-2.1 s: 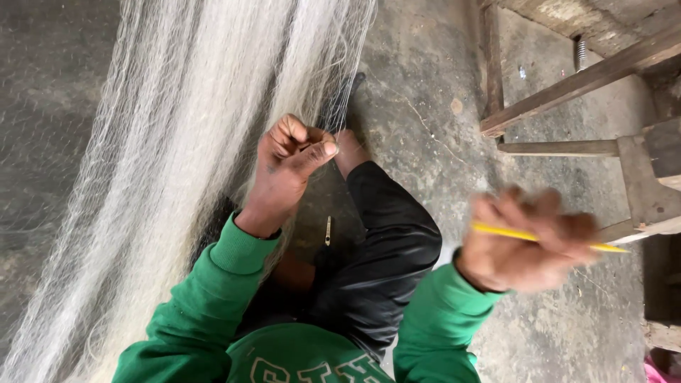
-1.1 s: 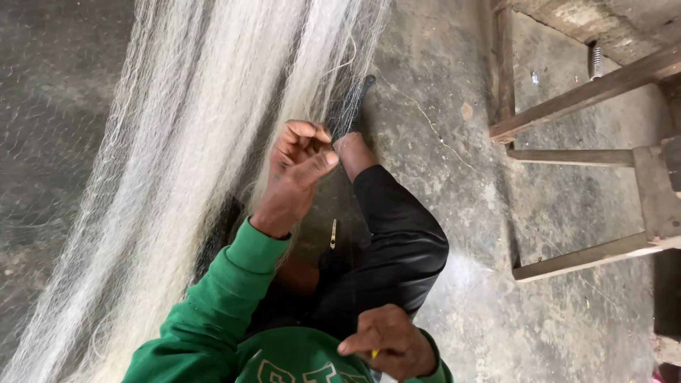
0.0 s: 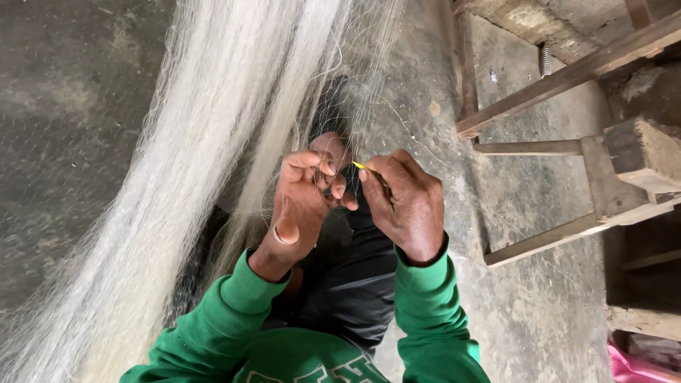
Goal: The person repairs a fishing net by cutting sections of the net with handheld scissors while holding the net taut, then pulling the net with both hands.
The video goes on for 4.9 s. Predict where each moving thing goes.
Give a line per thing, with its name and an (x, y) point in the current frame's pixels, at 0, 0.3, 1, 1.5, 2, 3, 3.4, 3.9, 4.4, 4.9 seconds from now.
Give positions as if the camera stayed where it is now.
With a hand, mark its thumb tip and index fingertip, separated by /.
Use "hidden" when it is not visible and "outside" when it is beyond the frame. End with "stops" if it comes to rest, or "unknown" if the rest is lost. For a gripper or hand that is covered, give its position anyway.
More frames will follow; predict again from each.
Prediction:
white fishing net: (208, 138) (208, 139) (225, 139) (262, 143) (257, 145) (293, 143) (282, 139) (272, 143) (278, 146) (271, 150)
yellow netting needle: (364, 168) (358, 176) (523, 255) (552, 262) (658, 291) (449, 200) (437, 204) (419, 192) (402, 192) (383, 191)
left hand: (277, 243)/(314, 160) (253, 220)/(314, 160) (297, 153)/(315, 149) (338, 167)/(333, 148) (359, 173)/(347, 155) (376, 173)/(368, 157) (356, 171)/(350, 159) (351, 193)/(350, 174) (357, 195)/(352, 182) (363, 196)/(357, 181)
right hand: (365, 168)/(366, 171) (356, 176)/(361, 179) (506, 245)/(500, 253) (514, 269)/(504, 272) (625, 296)/(632, 284) (447, 198)/(442, 207) (433, 201)/(429, 209) (408, 183)/(401, 186) (444, 221)/(432, 196) (394, 197)/(395, 195)

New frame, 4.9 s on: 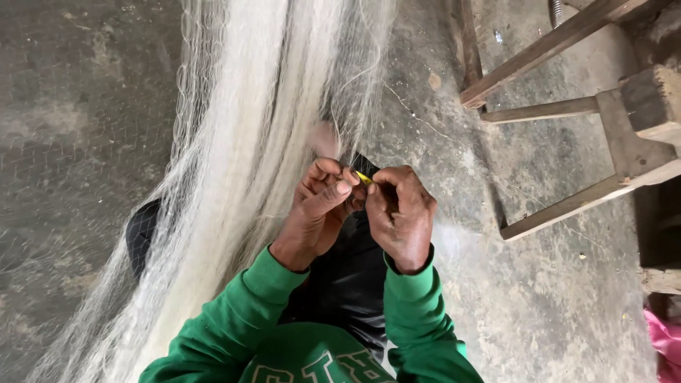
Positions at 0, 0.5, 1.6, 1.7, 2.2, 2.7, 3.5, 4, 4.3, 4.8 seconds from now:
white fishing net: (245, 149) (230, 148) (215, 151) (215, 148) (198, 160) (189, 161) (167, 183) (159, 174) (156, 167) (160, 174)
yellow netting needle: (364, 178) (364, 173) (362, 179) (363, 185) (588, 297) (478, 341) outside outside outside (346, 39)
left hand: (346, 185)/(340, 170) (353, 182)/(346, 170) (355, 168)/(353, 161) (351, 164)/(349, 159) (315, 161)/(306, 159) (307, 164)/(291, 154) (298, 159)/(281, 161) (303, 161)/(284, 160) (303, 164)/(280, 159) (304, 162)/(277, 170)
right hand: (376, 183)/(376, 181) (366, 174)/(368, 161) (361, 193)/(352, 192) (370, 196)/(365, 194) (561, 276)/(590, 279) (444, 347)/(427, 327) outside/(240, 359) outside/(263, 362) outside/(236, 364) (333, 66)/(329, 36)

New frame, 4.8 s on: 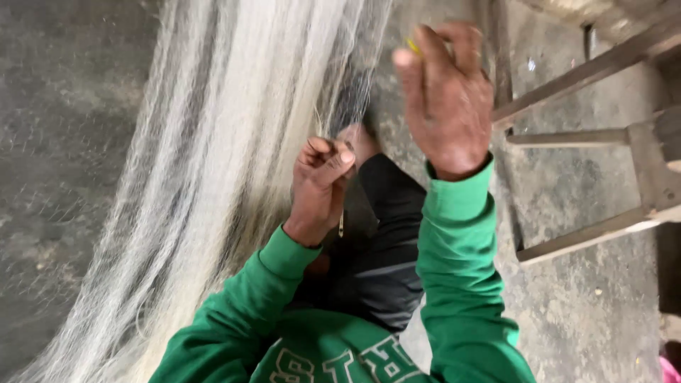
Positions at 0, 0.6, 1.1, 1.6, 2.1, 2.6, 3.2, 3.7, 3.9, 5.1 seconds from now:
white fishing net: (223, 149) (226, 144) (218, 145) (212, 148) (214, 147) (211, 148) (216, 148) (220, 158) (221, 164) (227, 156)
yellow netting needle: (414, 47) (381, 156) (375, 153) (378, 158) (378, 160) (378, 159) (376, 146) (465, 222) (456, 217) (376, 172)
left hand: (350, 155)/(323, 159) (367, 158)/(342, 157) (374, 162)/(350, 159) (377, 164)/(348, 164) (375, 165)/(346, 163) (376, 166)/(347, 164) (378, 161)/(349, 164) (359, 152)/(329, 157) (355, 149)/(326, 153) (289, 180)/(332, 159)
right hand: (401, 68)/(396, 43) (385, 156)/(389, 157) (383, 154)/(390, 144) (387, 156)/(403, 134) (385, 159)/(398, 140) (384, 161)/(400, 141) (370, 151)/(373, 140) (456, 228)/(450, 228) (399, 279)/(390, 267) (379, 175)/(377, 166)

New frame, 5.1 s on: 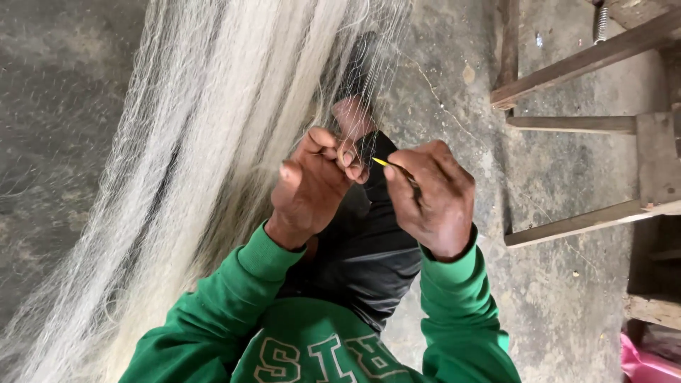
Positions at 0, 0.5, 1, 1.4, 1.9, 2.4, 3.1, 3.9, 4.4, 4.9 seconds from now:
white fishing net: (208, 138) (215, 139) (224, 130) (225, 137) (224, 134) (219, 132) (208, 138) (197, 135) (195, 138) (191, 165)
yellow netting needle: (384, 164) (367, 168) (536, 190) (552, 248) (654, 255) (315, 296) (403, 177) (373, 169) (427, 189) (455, 199)
left hand: (283, 169)/(332, 145) (254, 147)/(339, 145) (340, 146)/(339, 143) (348, 145)/(336, 138) (356, 143)/(333, 140) (324, 148)/(326, 138) (330, 181)/(352, 148) (297, 141)/(365, 149) (350, 143)/(336, 139) (340, 136)/(318, 125)
right hand: (387, 168)/(385, 157) (362, 168)/(369, 162) (519, 198)/(519, 195) (508, 261)/(487, 251) (562, 259)/(549, 240) (308, 312)/(291, 288) (408, 181)/(407, 171) (368, 174)/(378, 155) unknown

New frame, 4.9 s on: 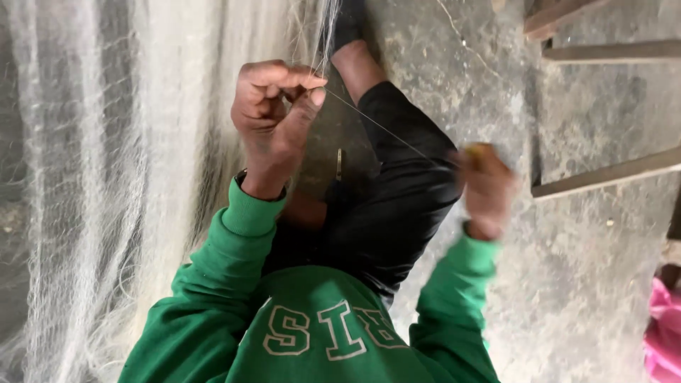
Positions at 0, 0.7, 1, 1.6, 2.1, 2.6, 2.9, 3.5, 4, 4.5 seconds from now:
white fishing net: (138, 149) (184, 77) (171, 75) (147, 102) (124, 109) (157, 106) (153, 104) (154, 98) (151, 106) (155, 111)
yellow netting needle: (473, 152) (329, 155) (327, 152) (451, 140) (460, 143) (572, 198) (529, 170) (434, 155) (448, 185) (444, 151)
blue-handled scissors: (338, 174) hidden hidden (413, 148) (403, 155) (504, 177) (445, 152) (403, 145) (439, 157) (425, 130)
left hand: (320, 93)/(290, 82) (366, 95)/(353, 75) (350, 88)/(337, 73) (381, 135)/(359, 128) (345, 138)/(326, 127) (389, 155)/(375, 133) (424, 178)/(420, 155) (390, 162)/(381, 120) (381, 185)/(365, 123) (339, 202)/(363, 143)
right hand: (482, 158)/(490, 171) (331, 160)/(335, 168) (332, 159)/(334, 163) (420, 133)/(416, 132) (416, 136)/(423, 133) (545, 163)/(539, 168) (489, 143)/(489, 147) (396, 162)/(390, 134) (400, 180)/(413, 146) (419, 132)/(442, 111)

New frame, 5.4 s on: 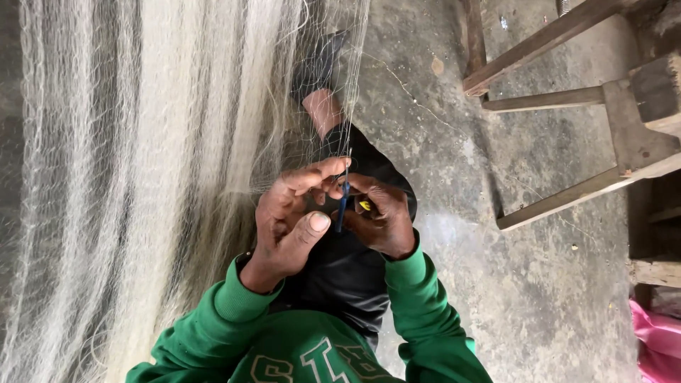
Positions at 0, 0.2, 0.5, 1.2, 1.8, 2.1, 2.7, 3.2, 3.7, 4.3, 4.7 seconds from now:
white fishing net: (154, 154) (154, 154) (152, 157) (157, 159) (152, 161) (148, 162) (164, 158) (178, 143) (185, 148) (220, 144) (226, 144)
yellow netting needle: (365, 205) (364, 205) (363, 206) (371, 203) (369, 199) (369, 199) (381, 197) (369, 190) (368, 184) (367, 181) (375, 184)
blue-handled scissors: (345, 191) (347, 189) (348, 188) (355, 185) (353, 184) (353, 184) (370, 184) (358, 177) (360, 165) stops
left hand: (323, 220)/(324, 179) (325, 224)/(326, 176) (324, 227)/(324, 173) (314, 217)/(320, 169) (311, 211)/(310, 163) (311, 214)/(310, 163) (315, 207)/(308, 157) (313, 198)/(322, 150) (316, 200)/(330, 146) (311, 172)/(337, 148) (317, 196)/(334, 143)
right hand: (330, 212)/(339, 178) (339, 203)/(348, 173) (338, 201)/(348, 174) (347, 198)/(359, 172) (345, 203)/(359, 171) (345, 197)/(357, 169) (350, 194)/(369, 166) (344, 188)/(369, 157) (345, 177)/(366, 149) (348, 172)/(367, 146) (355, 170)/(371, 150)

